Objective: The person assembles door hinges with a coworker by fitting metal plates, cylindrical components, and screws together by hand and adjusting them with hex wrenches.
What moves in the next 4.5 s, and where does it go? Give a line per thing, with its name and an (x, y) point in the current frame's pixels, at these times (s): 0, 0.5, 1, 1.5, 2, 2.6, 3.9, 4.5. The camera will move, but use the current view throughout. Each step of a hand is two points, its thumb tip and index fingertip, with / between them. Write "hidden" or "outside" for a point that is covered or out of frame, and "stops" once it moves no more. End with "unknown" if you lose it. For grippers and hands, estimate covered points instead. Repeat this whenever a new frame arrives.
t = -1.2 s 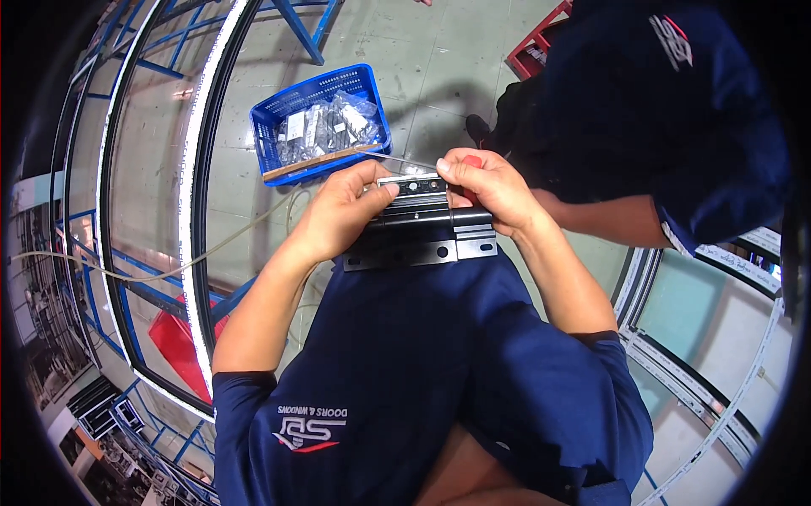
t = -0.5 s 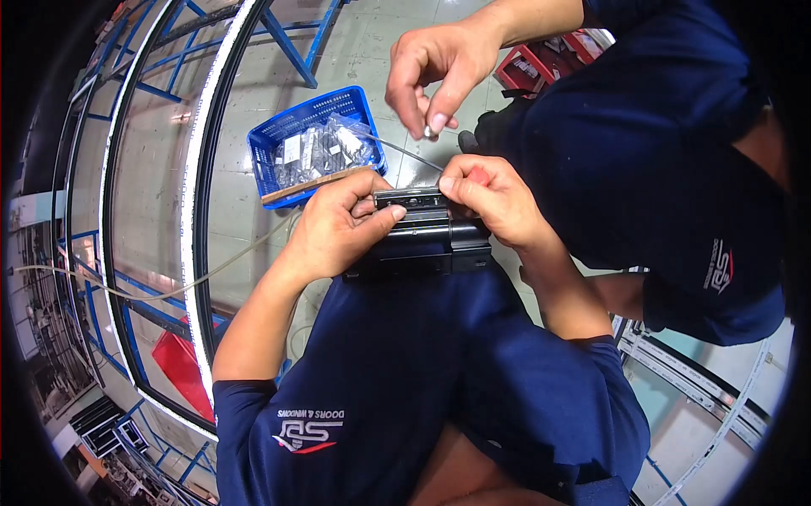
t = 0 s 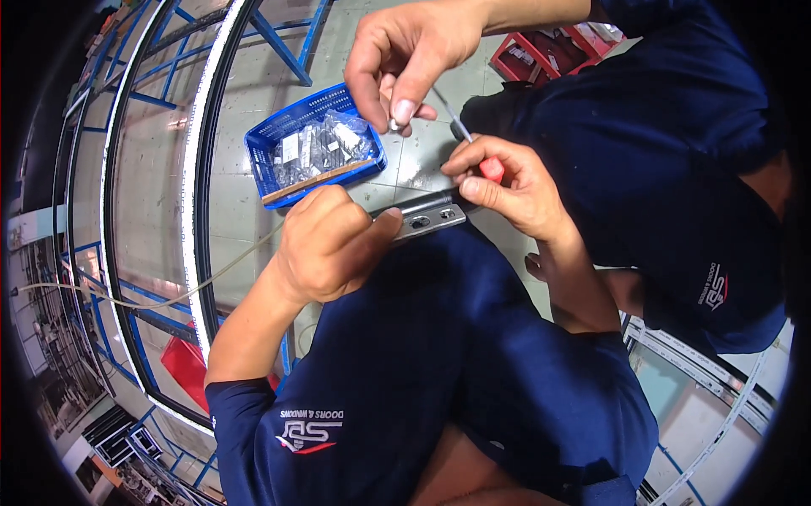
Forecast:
black metal door hinge: (416, 215) (410, 175) (394, 133) (387, 123) (394, 114) (389, 115) (376, 110) (394, 123)
red-handled hex wrench: (482, 158) (491, 131) (486, 139) hidden hidden hidden hidden hidden
left hand: (381, 229)/(391, 218) (374, 193)/(391, 187) (348, 167)/(358, 152) (338, 157)/(350, 130) (339, 152)/(348, 128) (337, 150)/(350, 123) (339, 152)/(351, 121) (359, 158)/(375, 137)
right hand: (460, 183)/(449, 172) (473, 144)/(462, 140) (491, 130)/(480, 130) (417, 126)/(378, 136) (429, 137)/(393, 133) (429, 136)/(393, 133) (397, 120)/(404, 122) (393, 86)/(364, 105)

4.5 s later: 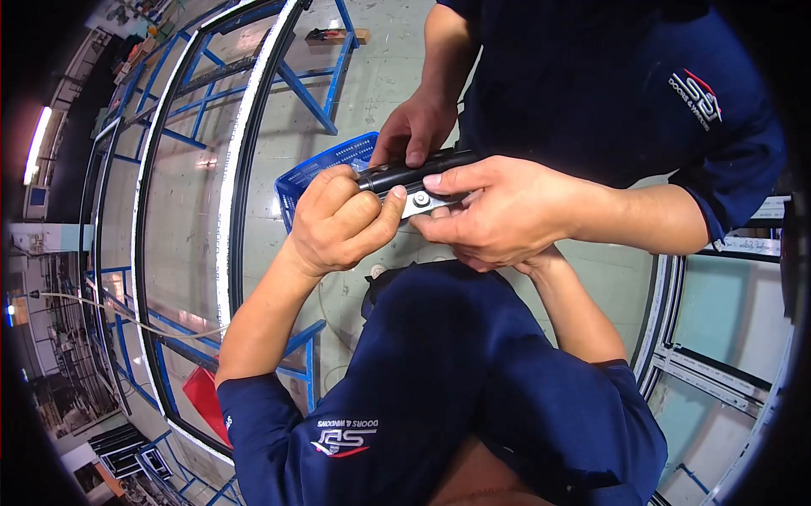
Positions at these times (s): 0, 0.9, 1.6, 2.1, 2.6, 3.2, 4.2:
black metal door hinge: (416, 180) (415, 131) (553, 101) (553, 101) (553, 101) (553, 101) hidden
red-handled hex wrench: hidden hidden hidden (483, 207) (435, 157) (530, 27) hidden
small silver metal pin: hidden hidden hidden hidden hidden (313, 293) (344, 412)
left hand: (387, 212)/(400, 194) (392, 199)/(399, 179) (381, 74)/(361, 46) (357, 215)/(367, 216) (363, 222)/(372, 220) (286, 288)/(309, 262) (333, 408)/(336, 405)
right hand: (413, 147)/(390, 165) (411, 240)/(399, 209) (325, 54)/(295, 36) (452, 216)/(456, 210) (443, 220)/(445, 163) (412, 280)/(402, 251) (423, 280)/(421, 270)

